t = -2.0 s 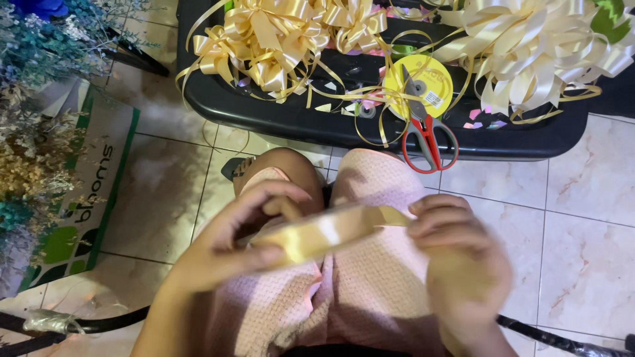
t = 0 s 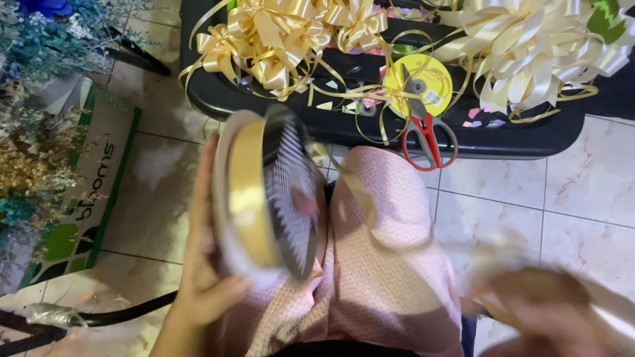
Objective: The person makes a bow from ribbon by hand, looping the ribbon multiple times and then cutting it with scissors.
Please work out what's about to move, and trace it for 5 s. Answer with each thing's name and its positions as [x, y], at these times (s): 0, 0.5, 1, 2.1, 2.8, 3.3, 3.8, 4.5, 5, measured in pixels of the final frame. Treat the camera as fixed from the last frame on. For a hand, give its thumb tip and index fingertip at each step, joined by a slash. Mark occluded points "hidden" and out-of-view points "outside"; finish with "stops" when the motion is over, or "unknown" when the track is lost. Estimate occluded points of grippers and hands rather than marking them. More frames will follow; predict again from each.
black checkered ribbon spool: [268, 196] [245, 150] [320, 89] stops
gold satin ribbon length: [446, 253] [359, 273] [410, 276] [329, 242] [377, 290] [368, 256] [381, 248] [400, 225] [379, 205]
left hand: [253, 282]/[206, 147] [281, 243]/[175, 123] [355, 136]/[361, 70] [313, 237]/[340, 231] [259, 166]/[250, 139] [356, 261]/[366, 223] [302, 190]/[320, 168] [354, 188]/[372, 177] [357, 192]/[366, 170]
right hand: [511, 334]/[517, 310] [381, 302]/[350, 239] [402, 314]/[382, 325] [352, 327]/[335, 260] [418, 271]/[411, 262] [391, 253]/[390, 226] [442, 318]/[442, 303] [414, 259]/[437, 203] [395, 248]/[401, 216]

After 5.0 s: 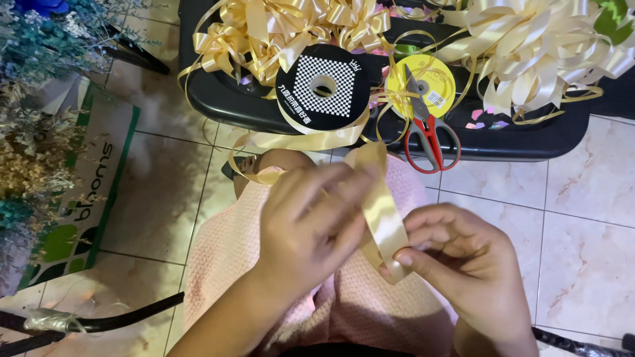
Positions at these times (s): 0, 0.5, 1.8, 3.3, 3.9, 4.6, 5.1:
gold satin ribbon length: [382, 213] [360, 202] [373, 197] [377, 192] [377, 190] [344, 176] [342, 192]
left hand: [360, 201]/[369, 178] [337, 181]/[342, 187] [371, 224]/[371, 230] [366, 208]/[368, 206] [366, 201]/[365, 197] [330, 182]/[328, 180] [323, 191]/[318, 196]
right hand: [398, 257]/[404, 223] [382, 244]/[382, 239] [391, 224]/[388, 208] [384, 201]/[386, 197] [381, 202]/[388, 197] [366, 216]/[379, 191] [433, 234]/[404, 222]

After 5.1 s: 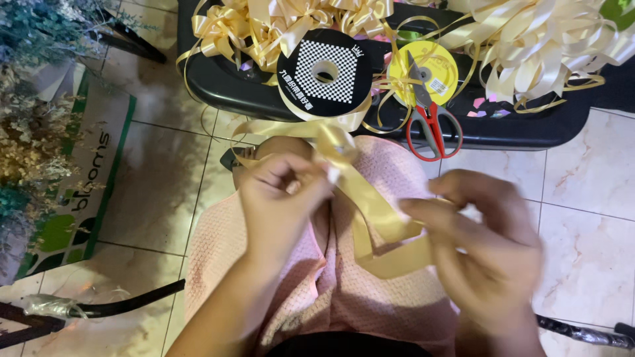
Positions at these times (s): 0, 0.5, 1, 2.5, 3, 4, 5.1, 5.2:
gold satin ribbon length: [347, 174] [370, 190] [394, 254] [367, 194] [370, 184] [378, 178] [381, 183] [381, 185]
left hand: [327, 174]/[322, 178] [366, 198]/[364, 207] [382, 267]/[366, 262] [369, 209]/[357, 211] [369, 200]/[360, 210] [350, 182]/[362, 184] [376, 199]/[369, 197] [377, 200]/[366, 197]
right hand: [438, 214]/[410, 202] [398, 189]/[377, 185] [389, 161]/[386, 165] [380, 212]/[394, 207] [381, 206]/[383, 197] [382, 190]/[382, 170] [387, 200]/[395, 185] [389, 204]/[394, 186]

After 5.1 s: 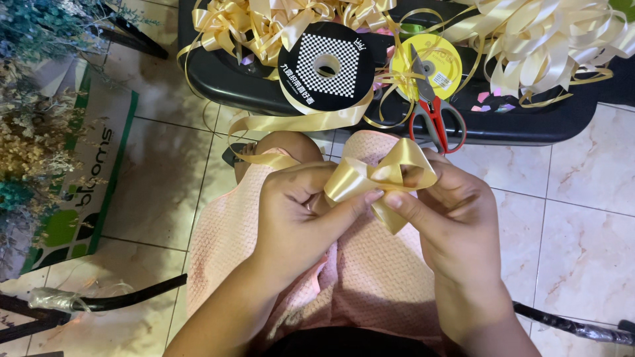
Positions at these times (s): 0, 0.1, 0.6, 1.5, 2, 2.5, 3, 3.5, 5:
gold satin ribbon length: [382, 178] [383, 180] [379, 185] [377, 208] [341, 163] [382, 179] [377, 181] [394, 197] [377, 217]
left hand: [378, 195]/[370, 193] [378, 195]/[367, 193] [377, 199]/[362, 194] [355, 209]/[357, 204] [322, 175]/[322, 151] [373, 205]/[366, 184] [363, 196]/[360, 190] [379, 205]/[375, 202] [369, 213]/[333, 221]
right hand: [389, 196]/[396, 181] [390, 199]/[395, 181] [390, 199]/[430, 156] [415, 197]/[413, 177] [438, 232]/[445, 207] [391, 191]/[419, 181] [417, 197]/[447, 200] [394, 205]/[436, 135] [373, 220]/[367, 215]

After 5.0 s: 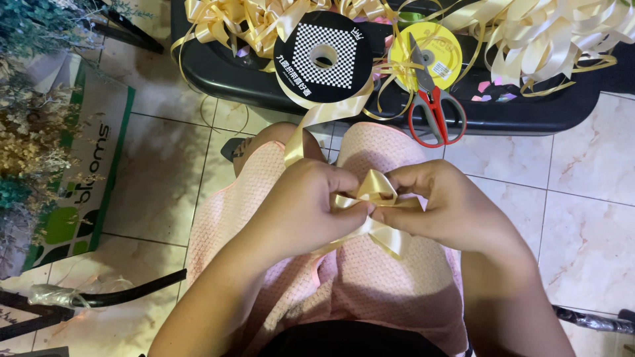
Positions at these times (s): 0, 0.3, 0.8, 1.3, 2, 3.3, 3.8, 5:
gold satin ribbon length: [375, 210] [383, 195] [368, 187] [368, 179] [366, 182] [286, 287] [250, 306] [228, 348]
red and gray scissors: [428, 89] [428, 89] [428, 89] [428, 89] [428, 89] [430, 86] [447, 200] [339, 236]
left hand: [367, 206]/[330, 215] [351, 227]/[351, 132] [331, 166]/[333, 171] [337, 187]/[347, 181] [370, 188]/[352, 200] [289, 289]/[289, 276] [250, 314]/[247, 305] outside/[224, 351]
right hand: [372, 213]/[365, 208] [396, 196]/[392, 182] [385, 197]/[378, 185] [380, 185]/[382, 171] [379, 191]/[386, 185] [436, 124]/[455, 88] [455, 261]/[427, 247] [375, 254]/[327, 253]

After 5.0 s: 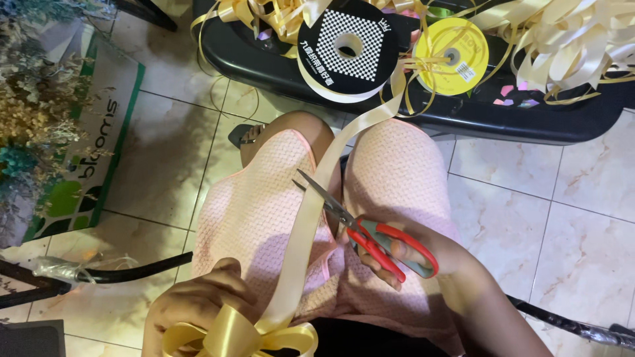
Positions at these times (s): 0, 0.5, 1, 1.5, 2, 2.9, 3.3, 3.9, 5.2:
gold satin ribbon length: [242, 335] [243, 337] [250, 306] [372, 236] [393, 181] [392, 187] [393, 190] [391, 175] [391, 162]
red and gray scissors: [361, 230] [364, 223] [358, 254] [375, 240] stops
left hand: [200, 349]/[235, 337] [221, 343]/[240, 337] [244, 316]/[248, 301] [364, 237]/[340, 241] [385, 181]/[375, 186] [380, 191]/[366, 195] [377, 191]/[374, 190] [386, 179]/[376, 182] [393, 168]/[375, 175]
right hand: [397, 251]/[341, 247] [380, 239]/[350, 241] [368, 285]/[367, 241] [447, 218]/[430, 213] [434, 167]/[429, 170] [415, 189]/[427, 184] [429, 181]/[442, 186] [432, 156]/[398, 168] [409, 176]/[404, 175]

